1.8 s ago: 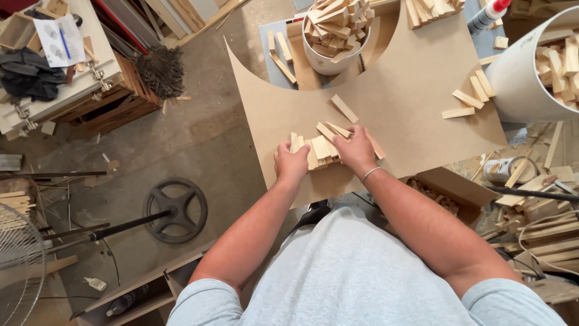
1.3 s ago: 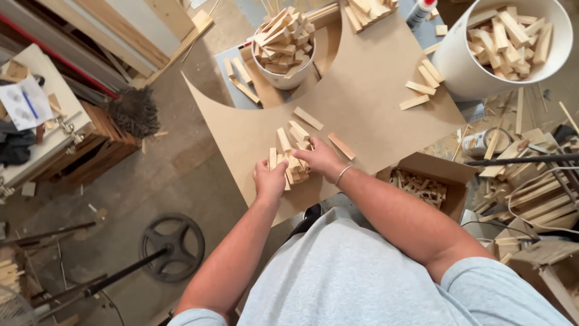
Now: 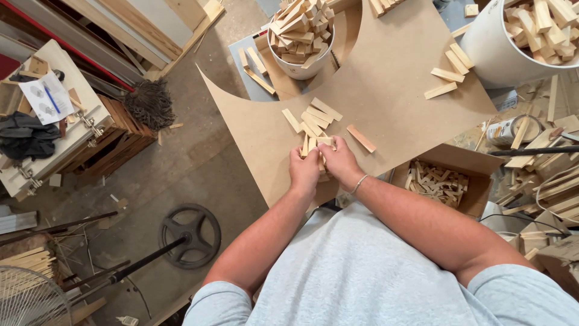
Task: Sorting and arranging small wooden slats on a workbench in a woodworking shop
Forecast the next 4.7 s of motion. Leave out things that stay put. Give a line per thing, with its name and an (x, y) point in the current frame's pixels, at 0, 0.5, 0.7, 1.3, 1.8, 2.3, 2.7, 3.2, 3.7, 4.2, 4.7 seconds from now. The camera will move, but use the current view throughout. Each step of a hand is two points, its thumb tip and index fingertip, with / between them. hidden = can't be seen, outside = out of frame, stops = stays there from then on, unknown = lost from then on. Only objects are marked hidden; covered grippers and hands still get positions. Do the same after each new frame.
bunch of short wooden slats: (317, 149) (317, 146) (320, 145) (374, 132) (499, 166) (476, 194) (457, 207) hidden hidden hidden hidden
handful of pale wooden slats: (450, 72) (450, 72) (450, 72) (450, 72) (450, 72) (450, 72) (450, 72) (450, 72) (450, 72) (449, 76) (398, 102)
left hand: (319, 149)/(307, 147) (320, 150)/(308, 145) (321, 150)/(310, 144) (381, 142)/(368, 130) (486, 174)/(477, 157) (477, 202)/(465, 193) (459, 202)/(450, 200) (447, 218)/(439, 217) (457, 197)/(453, 195) (320, 137)/(317, 117) (316, 142)/(324, 120)
right hand: (319, 144)/(328, 138) (319, 145)/(324, 137) (324, 143)/(324, 135) (382, 137)/(382, 122) (521, 171)/(516, 156) (487, 196)/(482, 195) (474, 210)/(472, 211) (482, 215)/(475, 215) (482, 167)/(476, 160) (439, 91)/(453, 53) (388, 109)/(401, 87)

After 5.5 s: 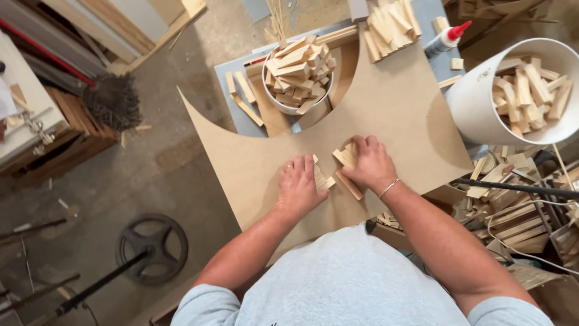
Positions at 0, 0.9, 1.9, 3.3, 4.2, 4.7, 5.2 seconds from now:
handful of pale wooden slats: (346, 157) (322, 177) (337, 185) (355, 196) (383, 204) (385, 206) (433, 234)
long thin wooden slat: (248, 110) (248, 110) (248, 110) (236, 120) (231, 122) (210, 119) (364, 189)
short pale wooden slat: (244, 87) (244, 87) (244, 87) (244, 87) (237, 85) (222, 85) (369, 199)
left hand: (327, 194)/(310, 161) (321, 183)/(308, 156) (323, 178)/(314, 159) (231, 93)/(223, 95) (236, 91)/(236, 98) (238, 108)/(235, 104) (367, 210)/(369, 202)
right hand: (343, 170)/(355, 141) (333, 183)/(330, 171) (335, 174)/(321, 173) (367, 193)/(342, 175) (397, 200)/(373, 179) (402, 203)/(379, 183) (452, 236)/(432, 213)

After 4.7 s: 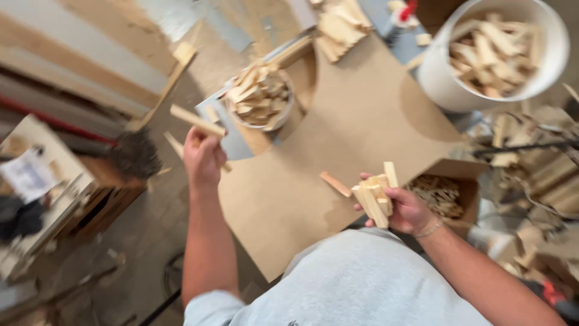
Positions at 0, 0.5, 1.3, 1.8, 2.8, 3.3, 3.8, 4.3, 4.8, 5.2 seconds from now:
handful of pale wooden slats: (375, 197) (442, 216) (495, 219) (445, 211) hidden hidden hidden hidden hidden hidden
long thin wooden slat: (194, 151) (352, 184) (416, 194) (408, 194) (433, 197) (431, 199) (422, 183) (324, 76) (327, 68) (326, 152)
short pale wooden slat: (197, 120) (357, 193) (420, 193) (413, 193) (425, 186) hidden hidden hidden hidden hidden
large stack of wooden slats: (342, 29) (342, 29) (342, 29) (342, 29) (342, 29) (342, 29) (342, 29) (337, 28) (346, 60) (359, 148)
left hand: (217, 136)/(213, 134) (355, 204)/(356, 197) (421, 204)/(410, 205) (419, 195)/(409, 199) (419, 190)/(423, 194) (396, 217)/(397, 220) (434, 188)/(432, 182) (333, 87)/(331, 93) (341, 76)/(340, 85) (332, 168)/(329, 172)
right hand: (387, 191)/(363, 176) (456, 214)/(432, 194) (503, 219)/(485, 207) (446, 205)/(437, 204) (438, 205)/(432, 205) (434, 202)/(427, 202) (433, 190)/(423, 198) (345, 32)/(356, 9) (356, 57)/(356, 43) (347, 97)/(347, 77)

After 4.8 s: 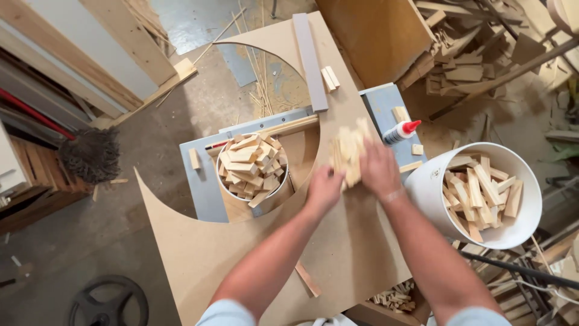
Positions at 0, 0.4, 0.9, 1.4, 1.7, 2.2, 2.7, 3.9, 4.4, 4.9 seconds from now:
long thin wooden slat: (333, 158) (311, 253) (249, 286) (278, 275) (314, 251) (312, 242) (293, 256) (299, 272) hidden hidden
large stack of wooden slats: (352, 152) (345, 251) (345, 251) (345, 251) (345, 251) (345, 251) (345, 251) (349, 250) (347, 245) (353, 242)
pair of small wooden slats: (330, 78) (330, 78) (328, 77) (360, 205) (351, 267) hidden hidden hidden hidden hidden
long reddish wooden slat: hidden (355, 229) (355, 229) (355, 229) (355, 229) (365, 231) (371, 215) stops
left hand: (346, 172)/(342, 178) (314, 273)/(309, 278) (255, 298)/(257, 296) (283, 296)/(282, 286) (324, 263)/(315, 265) (317, 257)/(314, 262) (291, 262)/(302, 255) (308, 275)/(307, 265) (325, 295)/(328, 285) (321, 299)/(322, 280)
right hand: (363, 155)/(367, 141) (348, 196)/(352, 176) (334, 89)/(330, 86) (359, 222)/(365, 212) (353, 274)/(358, 267) (379, 262)/(383, 246) (392, 246)/(393, 234) (376, 261)/(379, 242) (343, 277)/(358, 236) (343, 274)/(366, 230)

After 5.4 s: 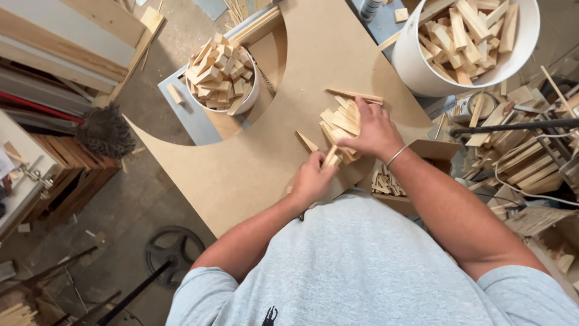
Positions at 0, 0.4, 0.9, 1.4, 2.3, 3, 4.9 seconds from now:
short reddish wooden slat: (305, 192) (305, 192) (305, 192) (305, 192) (305, 192) (305, 192) (368, 169)
large stack of wooden slats: (342, 129) (350, 136) (351, 141) (361, 150) (420, 172) hidden hidden
long reddish wooden slat: (355, 95) (355, 95) (355, 95) (355, 95) (355, 95) (355, 95) (388, 179)
short tapered wooden slat: (307, 141) (307, 141) (307, 141) (307, 141) (307, 141) (307, 141) (377, 182)
left hand: (332, 167)/(327, 163) (343, 147)/(331, 142) (351, 141)/(333, 131) (375, 157)/(360, 139) (419, 173)/(415, 166) (406, 229)/(399, 226) (375, 175)/(370, 166)
right hand: (338, 141)/(357, 99) (354, 123)/(365, 123) (352, 130)/(353, 131) (378, 148)/(377, 142) (433, 172)/(423, 174) (420, 188)/(417, 187) (410, 163)/(384, 153)

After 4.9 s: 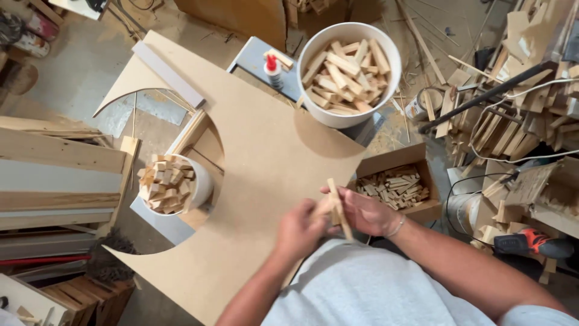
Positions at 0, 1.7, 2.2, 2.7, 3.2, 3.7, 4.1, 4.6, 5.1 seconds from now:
short reddish wooden slat: (324, 206) hidden (430, 218) (459, 196) (468, 217) hidden hidden hidden hidden
long reddish wooden slat: (340, 210) hidden (443, 197) (475, 185) (479, 204) hidden hidden hidden hidden
short tapered wooden slat: (336, 216) hidden hidden (469, 207) (473, 224) hidden hidden hidden hidden
couple of pale wooden slats: (280, 58) (276, 61) (238, 20) (330, 85) (350, 80) (324, 107) (311, 120) (307, 105) (311, 106)
pale wooden slat: hidden hidden hidden hidden hidden hidden (339, 65) (326, 100) (330, 78)
left hand: (323, 213)/(318, 205) (269, 66)/(272, 59) (243, 26)/(238, 29) (334, 74)/(329, 78) (354, 70)/(348, 68) (324, 104)/(323, 102) (312, 114)/(315, 113) (313, 100)/(313, 97) (311, 107)/(317, 102)

